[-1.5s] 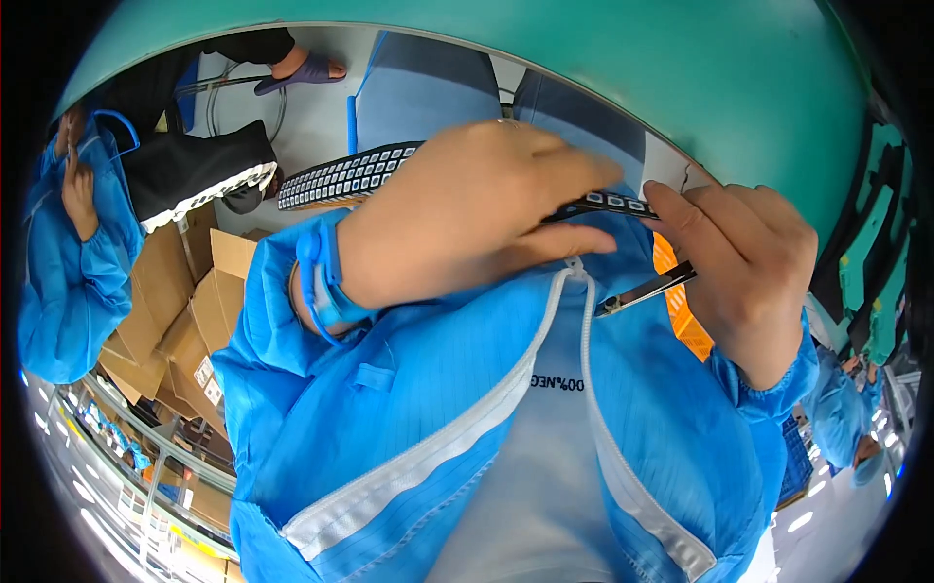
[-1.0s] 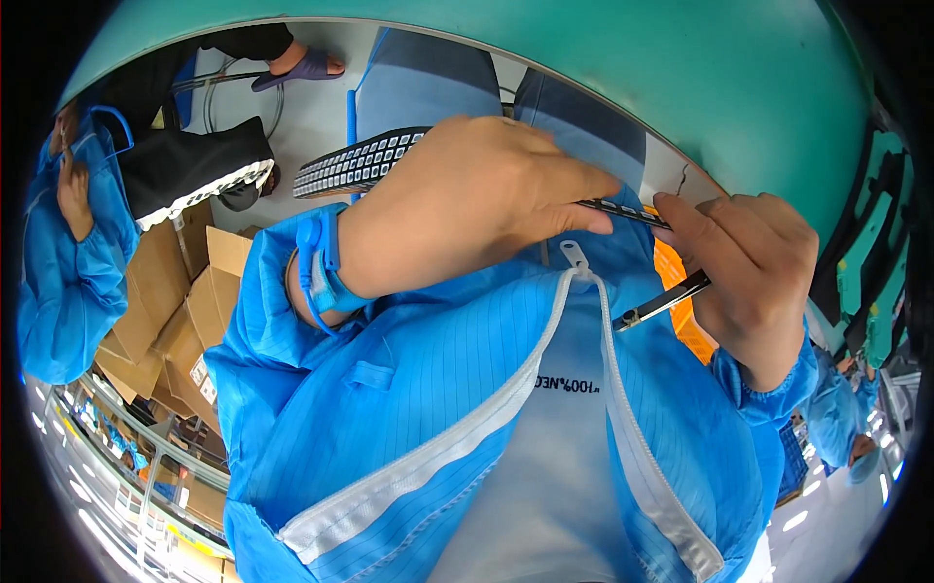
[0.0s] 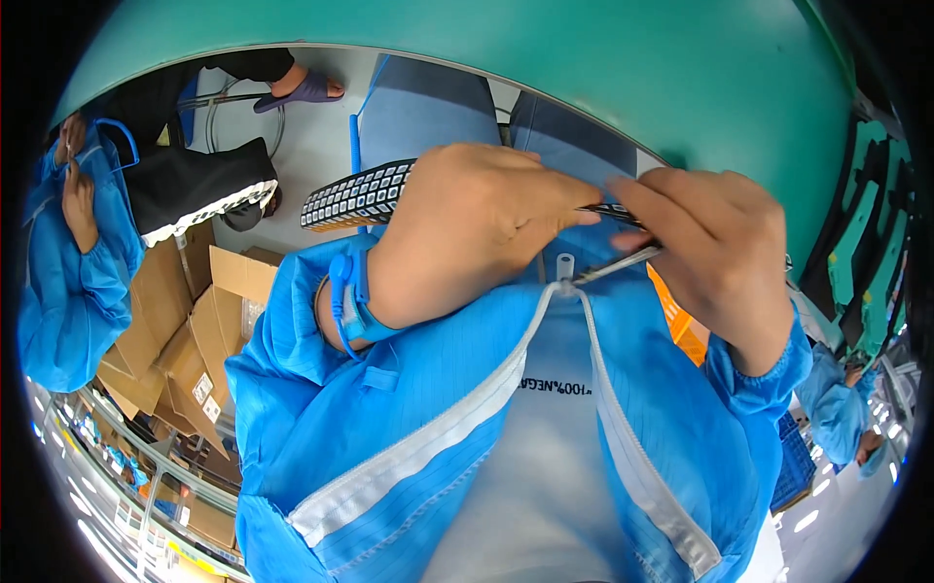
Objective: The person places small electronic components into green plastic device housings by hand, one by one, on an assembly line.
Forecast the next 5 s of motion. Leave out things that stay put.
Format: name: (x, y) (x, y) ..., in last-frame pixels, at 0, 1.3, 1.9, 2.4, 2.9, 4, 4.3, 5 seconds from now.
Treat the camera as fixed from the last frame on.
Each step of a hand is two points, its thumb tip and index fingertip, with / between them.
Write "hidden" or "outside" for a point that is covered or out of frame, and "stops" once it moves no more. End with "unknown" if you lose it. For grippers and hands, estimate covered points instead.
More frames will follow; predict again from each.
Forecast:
white perforated strip with black adhesive pads: (401, 184) (610, 233) (596, 244) (623, 256) (590, 248) (665, 251) (605, 282) (540, 284)
metal tweezers: (630, 261) (704, 274) (621, 309) (693, 316) (623, 304) (683, 297) (673, 333) (612, 320)
left hand: (569, 219)/(572, 197) (501, 252)/(505, 228) (577, 279)/(595, 216) (495, 268)/(520, 240) (548, 281)/(560, 238) (615, 284)/(620, 213) (491, 285)/(479, 256) (464, 287)/(463, 265)
right hand: (652, 235)/(637, 194) (697, 248)/(691, 218) (617, 268)/(625, 234) (674, 272)/(678, 245) (617, 264)/(608, 234) (679, 254)/(669, 236) (665, 290)/(653, 269) (632, 291)/(633, 288)

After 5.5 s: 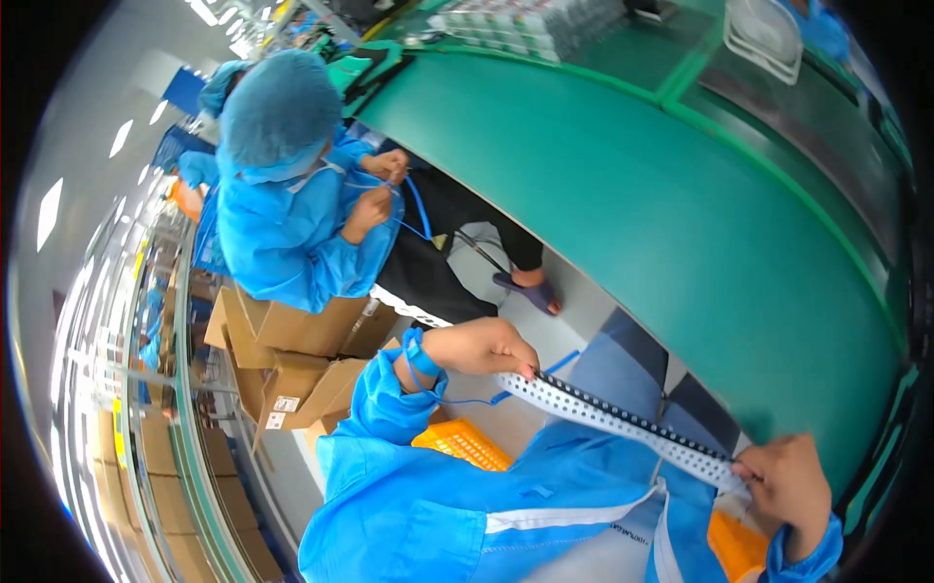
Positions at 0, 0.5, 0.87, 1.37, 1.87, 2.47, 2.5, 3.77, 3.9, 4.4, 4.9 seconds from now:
white perforated strip with black adhesive pads: (625, 424) (596, 301) (596, 367) (679, 415) (493, 254) (672, 238) (673, 238) (671, 228) stops
metal tweezers: hidden hidden hidden hidden (800, 295) (828, 319) stops
left hand: (531, 377)/(531, 375) (611, 368)/(660, 314) (680, 390)/(694, 369) (668, 393)/(667, 388) (586, 208)/(587, 191) (804, 309)/(802, 300) (804, 308)/(802, 299) (811, 286)/(800, 289) (810, 288)/(800, 290) (810, 290)/(799, 291) (809, 296)/(799, 296)
right hand: (738, 475)/(750, 476) (714, 392)/(725, 399) (702, 382)/(700, 387) (716, 393)/(717, 393) (807, 296)/(812, 273) (832, 332)/(834, 316) (833, 334)/(834, 316) (832, 313)/(834, 310) stops

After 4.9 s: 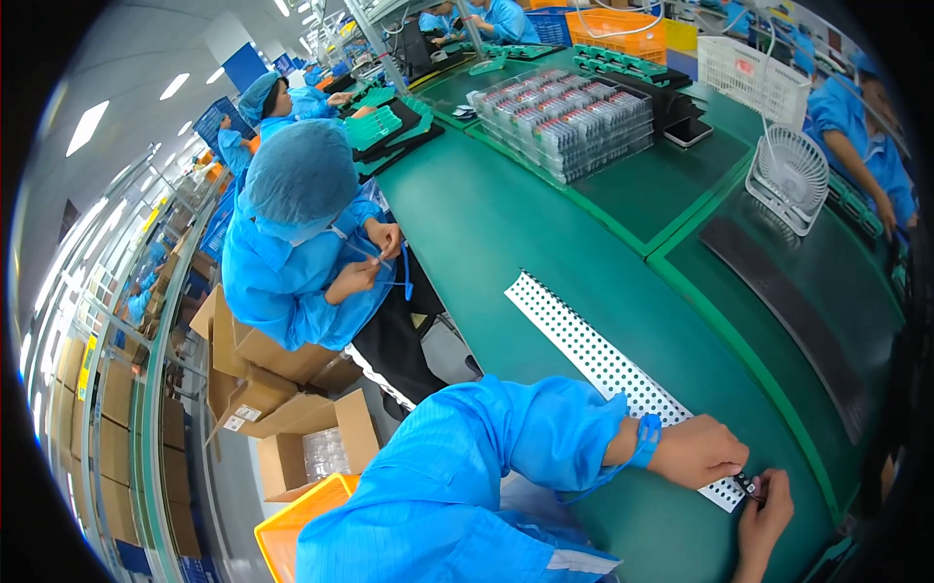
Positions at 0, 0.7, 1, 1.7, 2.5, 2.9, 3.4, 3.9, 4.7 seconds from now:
white perforated strip with black adhesive pads: (620, 379) (616, 380) (626, 386) (657, 395) (645, 374) (645, 345) (649, 362) (639, 364) (619, 348)
metal tweezers: (756, 491) (754, 493) (750, 486) (740, 470) (793, 563) hidden hidden (788, 556) (682, 446)
left hand: (733, 474)/(723, 471) (730, 477)/(719, 473) (720, 477)/(720, 474) (720, 440)/(713, 439) (715, 419)/(707, 423) (700, 382)/(697, 388) (699, 393)/(695, 395) (699, 410)/(697, 410) (696, 394)/(693, 396)
right hand: (762, 483)/(764, 484) (760, 486)/(763, 488) (753, 486)/(757, 485) (746, 473)/(754, 472) (784, 582)/(795, 570) unknown

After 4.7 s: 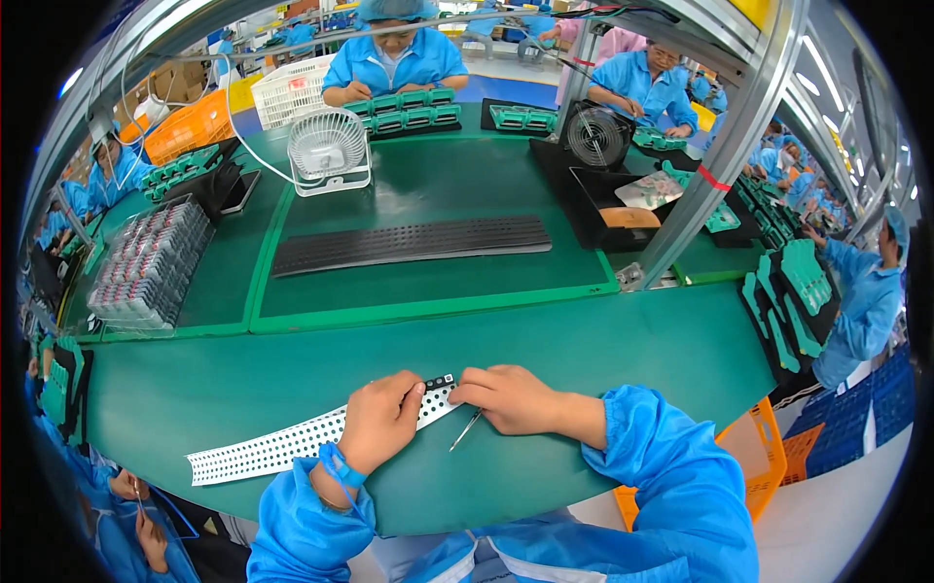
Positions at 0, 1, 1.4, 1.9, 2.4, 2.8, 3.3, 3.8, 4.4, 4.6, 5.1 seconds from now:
white perforated strip with black adhesive pads: (314, 437) (314, 439) (317, 437) (317, 437) (318, 438) (308, 432) (313, 439) (217, 533) (326, 523) stops
metal tweezers: (468, 427) (468, 430) (466, 429) (462, 428) (459, 429) (446, 422) (441, 421) (447, 417) (452, 426) (461, 424) (462, 420)
left hand: (419, 387)/(419, 389) (418, 390)/(419, 393) (421, 390)/(421, 393) (419, 390)/(418, 393) (417, 389)/(416, 393) (400, 375)/(398, 379) (302, 438)/(296, 425) (207, 554)/(199, 548) (367, 427)/(368, 436) (389, 431)/(388, 442) (397, 432)/(394, 443)
right hand: (478, 405)/(453, 398) (478, 407)/(459, 401) (478, 407)/(461, 402) (474, 406)/(461, 402) (470, 407)/(461, 402) (461, 403)/(454, 399) (459, 404)/(454, 399) (464, 403)/(457, 399) (471, 410)/(462, 406) (479, 410)/(465, 405) (478, 405)/(468, 403)

